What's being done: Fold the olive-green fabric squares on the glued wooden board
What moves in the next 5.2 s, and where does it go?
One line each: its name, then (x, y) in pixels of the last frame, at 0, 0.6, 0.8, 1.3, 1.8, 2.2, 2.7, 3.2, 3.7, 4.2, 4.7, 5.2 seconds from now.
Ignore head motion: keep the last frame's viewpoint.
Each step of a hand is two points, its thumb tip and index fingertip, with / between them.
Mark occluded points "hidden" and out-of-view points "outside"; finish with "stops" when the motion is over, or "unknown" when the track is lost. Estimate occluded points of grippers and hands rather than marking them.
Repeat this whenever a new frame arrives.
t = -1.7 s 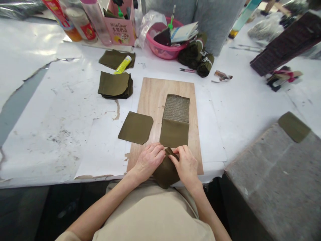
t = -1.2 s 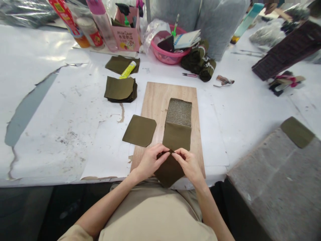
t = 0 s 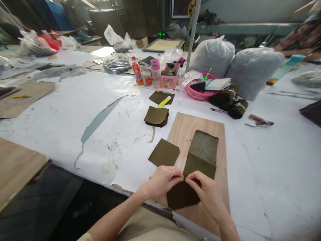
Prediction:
olive-green fabric square: (182, 194) (166, 156) (165, 156) (167, 156) (167, 156) (164, 155) stops
olive-green fabric square: (200, 168) (200, 168) (200, 168) (200, 171) (198, 171) (200, 170) (199, 171) (200, 170) (200, 170) (210, 174) (238, 204) (197, 193)
left hand: (182, 180)/(184, 183) (156, 148)/(158, 145) (156, 148)/(158, 146) (158, 150)/(164, 145) (163, 153)/(167, 148) (181, 181)/(183, 179) (182, 181)/(185, 178) (182, 180)/(185, 177) (180, 177)/(185, 176) (191, 178)/(195, 167) (191, 177)/(195, 170) (189, 189)/(188, 189)
right hand: (188, 179)/(189, 184) (197, 181)/(196, 182) (192, 185)/(194, 180) (194, 183)/(192, 184) (193, 184)/(191, 184) (196, 183)/(195, 185) (194, 183)/(193, 185) (193, 183)/(192, 179) (199, 182)/(197, 181) (223, 183)/(220, 185) (230, 208)/(229, 206) (185, 205)/(182, 204)

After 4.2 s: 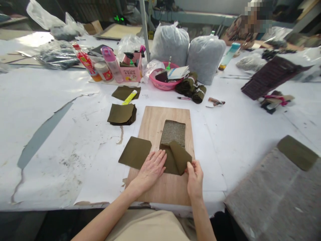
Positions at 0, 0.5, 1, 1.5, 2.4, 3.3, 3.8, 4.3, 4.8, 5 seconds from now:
olive-green fabric square: (181, 157) (201, 174) (170, 177) (165, 187) stops
left hand: (164, 165)/(167, 155) (163, 165)/(167, 158) (162, 176)/(162, 176) (161, 176)/(162, 175) (164, 170)/(172, 164) (165, 171)/(170, 165) (164, 171)/(169, 164) (163, 171)/(169, 163) (161, 169)/(167, 162) (160, 169)/(166, 161)
right hand: (189, 162)/(188, 163) (194, 180)/(194, 178) (159, 191)/(156, 193) (174, 172)/(176, 175) (176, 173)/(175, 172) (176, 174)/(172, 170) stops

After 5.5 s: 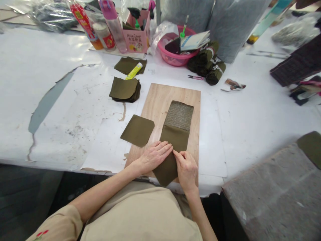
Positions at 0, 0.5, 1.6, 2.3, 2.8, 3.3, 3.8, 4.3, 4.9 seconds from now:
left hand: (166, 154)/(172, 148) (166, 155)/(173, 150) (170, 157)/(176, 155) (172, 159)/(178, 158) (173, 161)/(179, 160) (173, 162)/(181, 161) (174, 163)/(181, 163) (173, 165)/(184, 165) (169, 157)/(175, 155)
right hand: (177, 156)/(173, 152) (180, 159)/(177, 155) (182, 164)/(179, 158) (186, 168)/(182, 161) (186, 169)/(183, 162) (187, 171)/(184, 165) (188, 172)/(184, 165) (192, 177)/(186, 169) (187, 173)/(183, 165)

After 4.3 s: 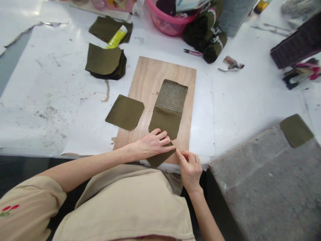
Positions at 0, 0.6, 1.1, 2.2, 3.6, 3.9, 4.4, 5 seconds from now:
olive-green fabric square: (160, 152) (158, 150) (157, 148) (129, 112) (125, 112) stops
left hand: (164, 147)/(175, 147) (160, 140)/(166, 138) (155, 134)/(154, 134) (113, 107)/(116, 102) (146, 135)/(148, 133) (145, 135)/(147, 134) (145, 135)/(150, 131) (155, 123)/(160, 117)
right hand: (182, 157)/(177, 150) (177, 154)/(174, 147) (168, 142)/(171, 139) (162, 130)/(163, 128) (155, 133)/(156, 131) (155, 135)/(156, 130) (157, 132)/(156, 131) (164, 132)/(161, 130)

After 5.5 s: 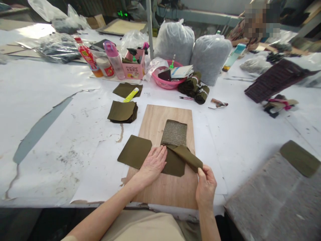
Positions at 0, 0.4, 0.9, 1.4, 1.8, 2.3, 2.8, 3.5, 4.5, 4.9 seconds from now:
olive-green fabric square: (187, 157) (242, 177) (179, 181) (169, 186) (164, 193) stops
left hand: (165, 161)/(167, 151) (165, 161)/(167, 151) (158, 169)/(160, 168) (164, 177)/(164, 176) (163, 176)/(163, 175) (164, 175)/(170, 169) (165, 175)/(169, 170) (165, 175)/(169, 169) (163, 175)/(168, 168) (162, 176)/(167, 168)
right hand: (199, 169)/(199, 168) (253, 183)/(256, 186) (170, 194)/(168, 197) (158, 203)/(154, 205) (174, 174)/(174, 172) (173, 174)/(174, 177) (173, 174)/(175, 177) (172, 177)/(171, 174) stops

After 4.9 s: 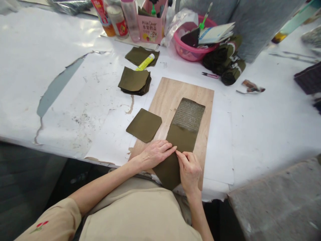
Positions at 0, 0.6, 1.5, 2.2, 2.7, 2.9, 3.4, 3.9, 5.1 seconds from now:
left hand: (168, 153)/(175, 148) (168, 154)/(175, 149) (168, 154)/(174, 148) (168, 153)/(174, 147) (166, 152)/(174, 146) (166, 152)/(173, 146) (169, 156)/(177, 152) (172, 158)/(179, 154) (177, 162)/(183, 159)
right hand: (180, 156)/(176, 152) (180, 157)/(176, 152) (180, 157)/(177, 152) (181, 156)/(177, 152) (182, 157)/(178, 153) (182, 158)/(179, 153) (184, 160)/(181, 156) (186, 165)/(183, 158) (192, 172)/(187, 165)

